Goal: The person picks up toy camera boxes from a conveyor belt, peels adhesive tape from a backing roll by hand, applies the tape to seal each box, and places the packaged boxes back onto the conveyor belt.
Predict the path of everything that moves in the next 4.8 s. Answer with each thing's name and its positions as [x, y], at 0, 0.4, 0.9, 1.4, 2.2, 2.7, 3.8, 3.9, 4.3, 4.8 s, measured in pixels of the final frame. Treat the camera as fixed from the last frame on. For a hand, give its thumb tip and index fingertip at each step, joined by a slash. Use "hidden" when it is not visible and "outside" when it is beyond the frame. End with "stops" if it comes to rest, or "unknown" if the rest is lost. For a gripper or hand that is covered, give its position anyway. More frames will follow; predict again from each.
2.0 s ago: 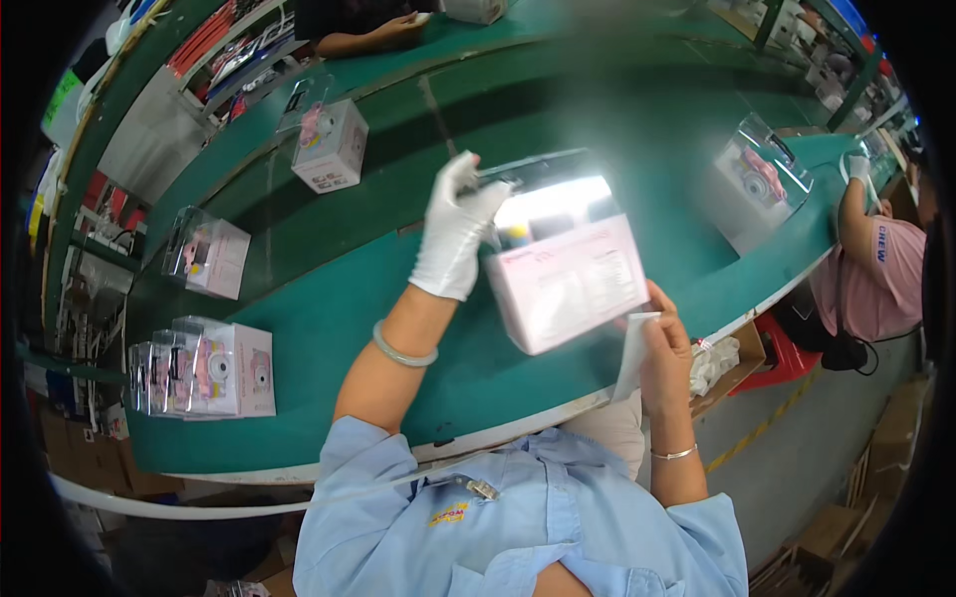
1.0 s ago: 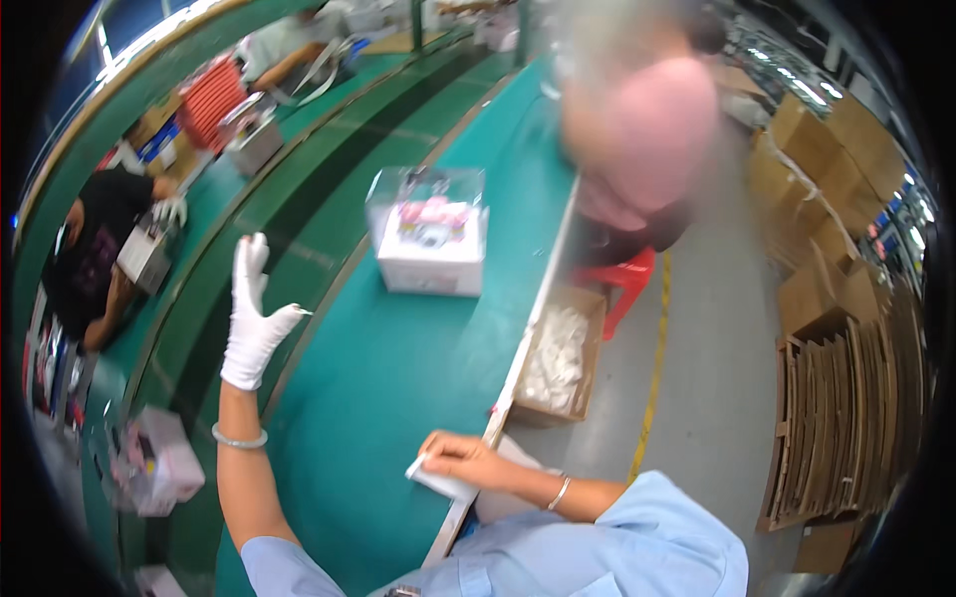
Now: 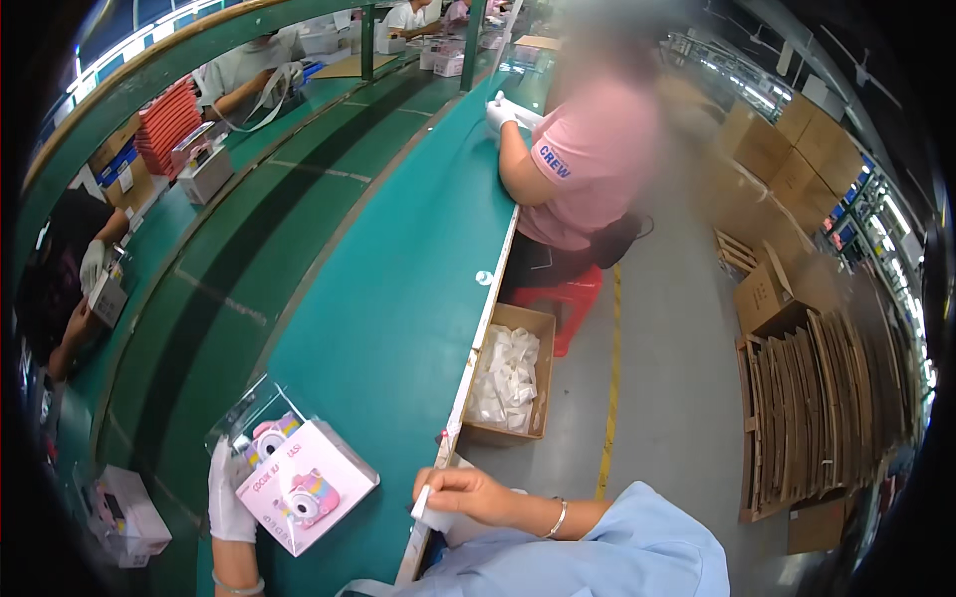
pink toy camera box: [291, 470] [288, 475] [267, 443] stops
long white tape backing strip: [430, 510] [410, 476] [405, 519] [393, 512] [385, 503] [376, 502] [362, 494] [358, 492] [354, 476] [352, 461]
left hand: [222, 441]/[244, 425] [225, 500]/[195, 470] [388, 514]/[383, 490] [369, 503]/[364, 485] [376, 501]/[378, 488] [366, 501]/[373, 490] [352, 482]/[353, 481] [345, 478]/[346, 477] [347, 467]/[342, 461] [326, 446]/[323, 436]
right hand: [432, 499]/[431, 509] [411, 461]/[397, 460] [401, 500]/[392, 490] [394, 507]/[388, 508] [375, 488]/[372, 486] [362, 483]/[369, 484] [338, 468]/[339, 473] [338, 466]/[335, 470] [349, 457]/[347, 456] [355, 456]/[358, 448]

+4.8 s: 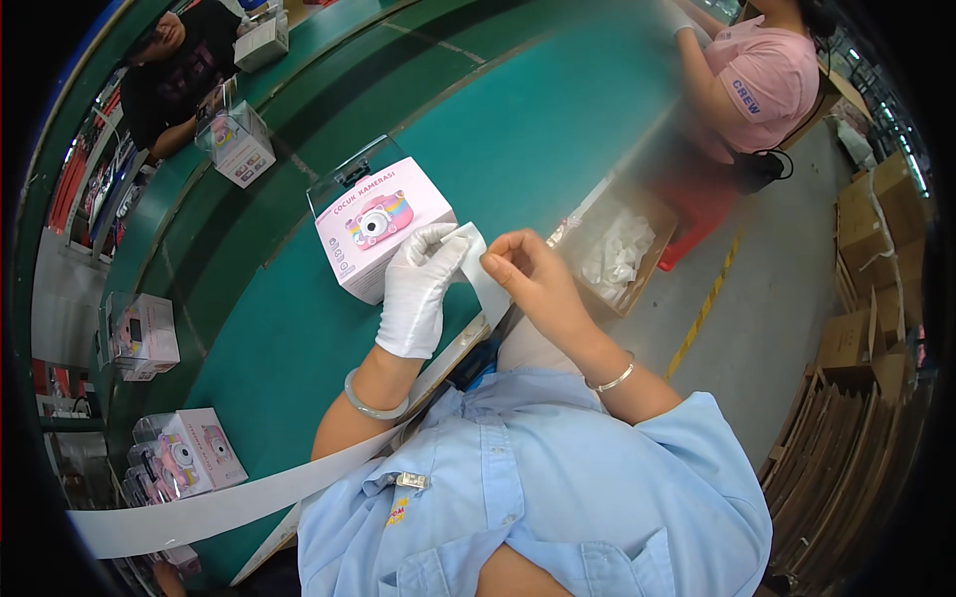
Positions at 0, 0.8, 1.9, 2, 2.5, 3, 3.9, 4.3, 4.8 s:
long white tape backing strip: [480, 269] [532, 244] [534, 245] [533, 248] [523, 254] [512, 262] [479, 273] [466, 269] [457, 263]
left hand: [458, 241]/[457, 231] [502, 217]/[508, 195] [514, 210]/[517, 197] [511, 213]/[514, 200] [509, 235]/[517, 227] [498, 244]/[504, 237] [462, 252]/[463, 245] [442, 251]/[443, 245] [435, 240]/[436, 240]
right hand: [487, 262]/[492, 256] [549, 236]/[541, 225] [544, 221]/[533, 224] [541, 219]/[533, 220] [531, 220]/[528, 213] [515, 226]/[514, 228] [475, 235]/[478, 245] [452, 230]/[453, 238] [448, 234]/[444, 236]

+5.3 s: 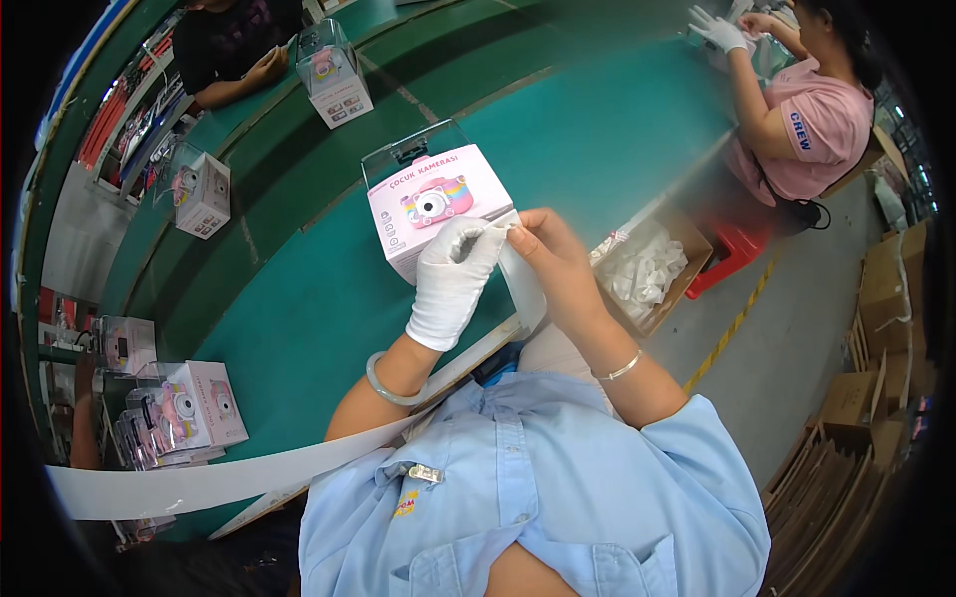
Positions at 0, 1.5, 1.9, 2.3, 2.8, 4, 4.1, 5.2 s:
pink toy camera box: [435, 199] [449, 179] [475, 178] [488, 159] [478, 109] [545, 128] stops
long white tape backing strip: [517, 266] [561, 207] [571, 203] [594, 203] [612, 181] [582, 167] [586, 160] [644, 161]
left hand: [497, 234]/[497, 234] [376, 129]/[379, 127] [409, 125]/[413, 127] [434, 110]/[428, 105] [511, 138]/[463, 73] [466, 95]/[494, 71] [473, 107]/[493, 73] [500, 116]/[469, 121]
right hand: [515, 228]/[506, 228] [566, 174]/[555, 182] [579, 168]/[569, 172] [609, 170]/[597, 171] [628, 145]/[617, 148] [574, 163]/[569, 162] [582, 152]/[577, 152] [644, 138]/[635, 144]

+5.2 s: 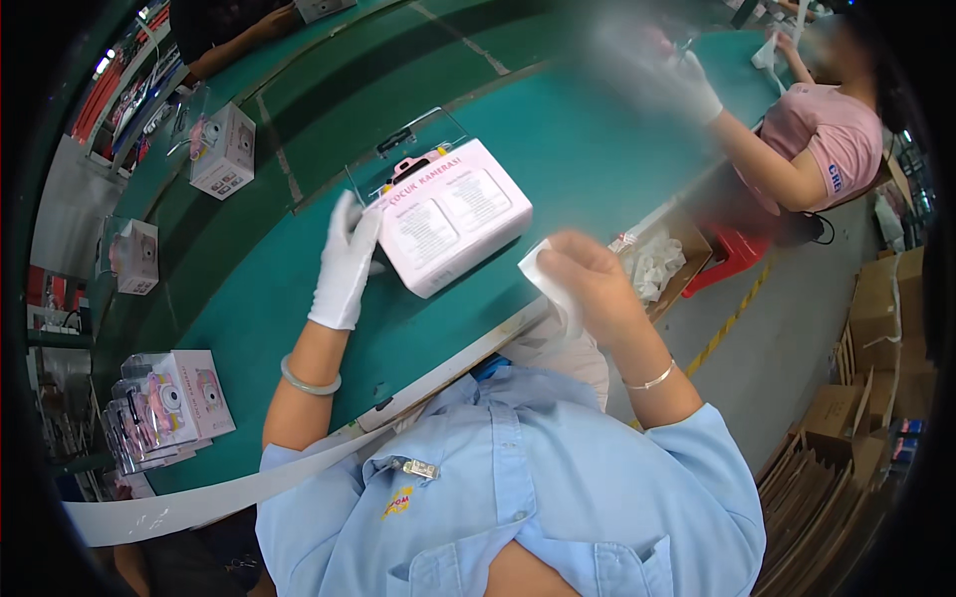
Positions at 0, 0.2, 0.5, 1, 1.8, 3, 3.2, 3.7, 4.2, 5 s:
pink toy camera box: [445, 206] [455, 198] [457, 185] [464, 166] [471, 162] [499, 158] [464, 152] [293, 121] [256, 166] [256, 166]
long white tape backing strip: [545, 279] [539, 269] [517, 255] [514, 242] [517, 244] [577, 197] [570, 201] [574, 210] [629, 216] [678, 210]
left hand: [375, 209]/[361, 199] [407, 241]/[396, 185] [465, 265]/[469, 226] [476, 229]/[481, 198] [502, 207]/[492, 199] [438, 106]/[426, 111] [417, 95]/[391, 80] [286, 112]/[240, 104] [602, 28]/outside [684, 49]/[689, 44]
right hand: [550, 245]/[540, 250] [539, 242]/[530, 246] [515, 227]/[510, 233] [515, 210]/[512, 221] [510, 218]/[513, 231] [568, 169]/[567, 174] [563, 169]/[563, 174] [569, 175]/[565, 185] [627, 191]/[621, 201] [684, 191]/[673, 198]

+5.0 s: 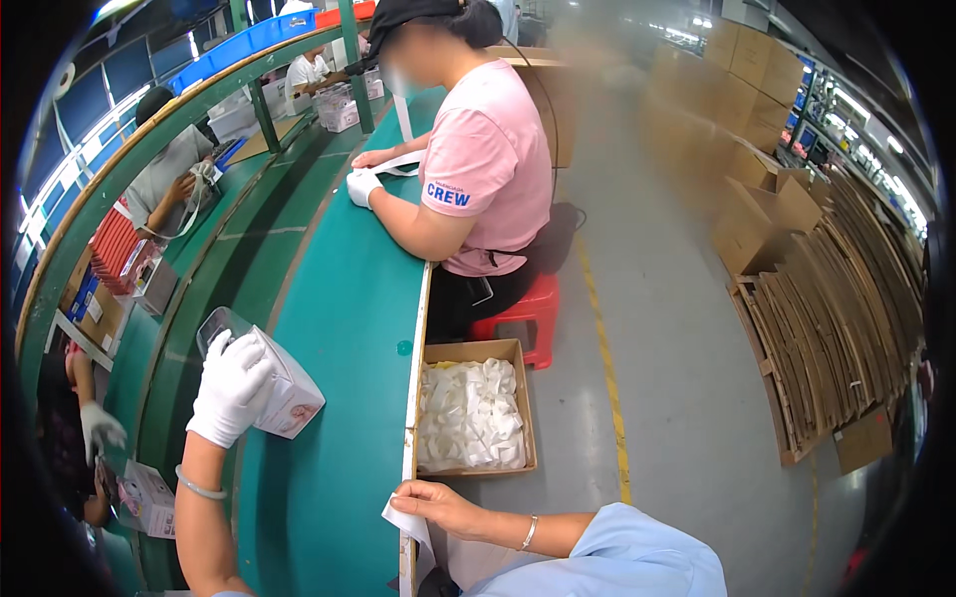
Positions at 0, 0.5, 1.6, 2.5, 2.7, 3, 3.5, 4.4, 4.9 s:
pink toy camera box: [266, 376] [258, 355] [294, 551] [305, 509] stops
long white tape backing strip: [406, 521] [420, 526] [406, 547] [370, 593] [376, 586] [374, 571] [371, 562] [378, 538] [370, 530]
left hand: [268, 377]/[265, 370] [294, 374]/[218, 387] [231, 564]/[237, 561] [350, 591]/[333, 573] [350, 583]/[333, 565] [350, 573]/[334, 554] [350, 562]/[338, 550] [371, 543]/[369, 527] [362, 525]/[369, 529]
right hand: [395, 500]/[394, 512] [415, 508]/[415, 515] [390, 531]/[396, 537] [346, 585]/[346, 572] [365, 580]/[366, 572] [370, 561]/[371, 556] [369, 555]/[367, 552] [362, 527]/[361, 524] [346, 515]/[355, 517]

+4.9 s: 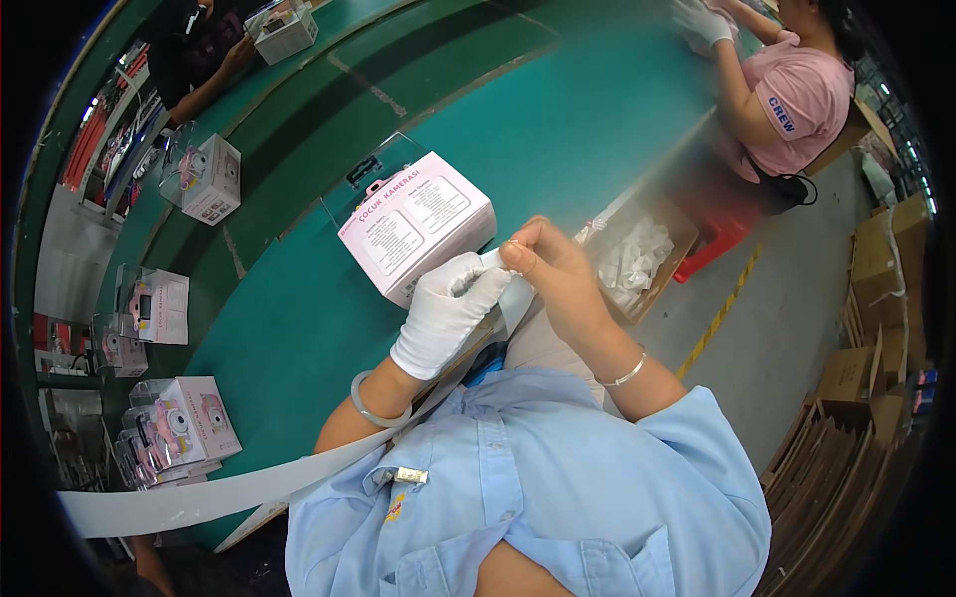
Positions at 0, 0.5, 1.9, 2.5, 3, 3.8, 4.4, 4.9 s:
pink toy camera box: [411, 219] [411, 219] [420, 190] [425, 179] [427, 186] [430, 183] [428, 175] [426, 197]
long white tape backing strip: [509, 285] [481, 280] [468, 234] [471, 237] [471, 253] [481, 275] [495, 202] [499, 208]
left hand: [504, 274]/[502, 284] [475, 263]/[476, 258] [441, 270]/[435, 208] [457, 244]/[445, 201] [456, 218]/[441, 211] [461, 231]/[448, 214] [374, 190]/[350, 159] [353, 163]/[365, 166]
right hand: [508, 248]/[509, 258] [473, 245]/[475, 254] [470, 208]/[465, 215] [470, 212]/[468, 223] [468, 239]/[468, 241] [481, 260]/[480, 260] [484, 169]/[481, 173] [499, 186]/[496, 189]

